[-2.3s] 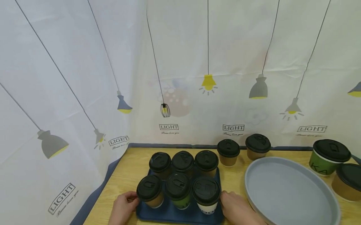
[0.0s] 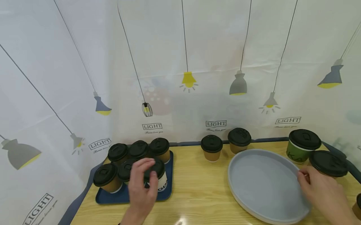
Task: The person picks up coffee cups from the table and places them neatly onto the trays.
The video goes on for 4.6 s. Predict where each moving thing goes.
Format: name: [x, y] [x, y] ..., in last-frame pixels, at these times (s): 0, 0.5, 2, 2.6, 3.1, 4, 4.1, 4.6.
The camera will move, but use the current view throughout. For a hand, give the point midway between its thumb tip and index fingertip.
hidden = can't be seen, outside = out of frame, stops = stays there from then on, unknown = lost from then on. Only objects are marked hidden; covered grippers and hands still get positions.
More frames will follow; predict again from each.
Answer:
round gray tray: [270, 186] [269, 185] [247, 194] stops
small brown cup with black lid: [212, 148] [212, 148] [211, 148] [213, 142] [220, 161] [220, 168] stops
left hand: [157, 163] [227, 167] [207, 145] [213, 137] [220, 153] [209, 164] [207, 170] [207, 174]
right hand: [294, 173] [305, 185] unknown

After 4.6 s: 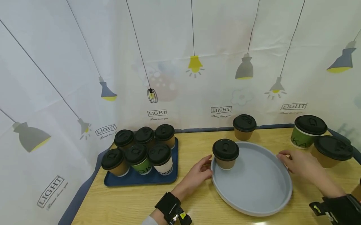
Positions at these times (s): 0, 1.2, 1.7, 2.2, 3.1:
brown cup with black lid: [244, 128] [242, 127] [258, 122] [254, 140] [248, 145]
right hand: [274, 151] [237, 120] [252, 116] [248, 134] [243, 139]

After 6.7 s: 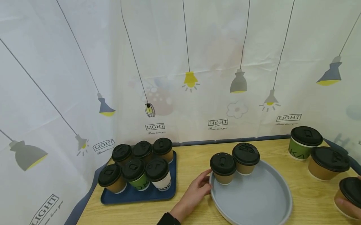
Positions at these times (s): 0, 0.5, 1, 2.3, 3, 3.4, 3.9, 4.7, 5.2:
small brown cup with black lid: [223, 168] [223, 168] [223, 168] [223, 168] [223, 168] [223, 168] [222, 171] [223, 183] [223, 182]
brown cup with black lid: [245, 158] [245, 158] [245, 158] [245, 158] [245, 158] [245, 158] [241, 157] [230, 160] [230, 159]
wide brown cup with black lid: hidden hidden [339, 181] [274, 171] [273, 171] [273, 171] [269, 167] [257, 159] [256, 159]

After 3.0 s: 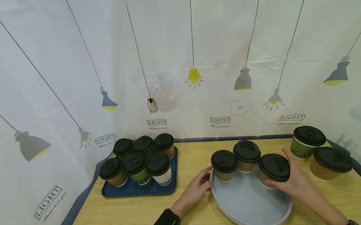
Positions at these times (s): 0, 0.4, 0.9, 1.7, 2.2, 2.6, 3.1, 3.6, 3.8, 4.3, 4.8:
small brown cup with black lid: [224, 166] [224, 166] [222, 169] [223, 180] stops
brown cup with black lid: [246, 156] [246, 156] [242, 156] [231, 158] stops
wide brown cup with black lid: [274, 171] [274, 170] [270, 167] [258, 158] stops
wide brown cup with black lid: [330, 163] [330, 163] [330, 163] [330, 163] [330, 163] [327, 162] [326, 163] [333, 165] [332, 165] [323, 167] [301, 170]
right hand: [271, 161] [277, 161] [310, 161] [349, 157] [328, 154] [325, 153] [324, 152] [330, 154] [330, 157] [320, 157] [297, 162]

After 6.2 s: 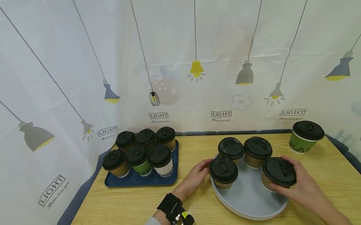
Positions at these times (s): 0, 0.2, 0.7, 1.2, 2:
small brown cup with black lid: [223, 173] [223, 173] [225, 176] [237, 190] [242, 193]
brown cup with black lid: [231, 151] [231, 151] [228, 153] [223, 164] [223, 167]
wide brown cup with black lid: [257, 152] [257, 152] [254, 151] [239, 149] [236, 149]
wide brown cup with black lid: [278, 174] [278, 174] [277, 171] [267, 158] [264, 155]
right hand: [273, 166] [274, 165] [294, 160] [305, 154] [313, 132]

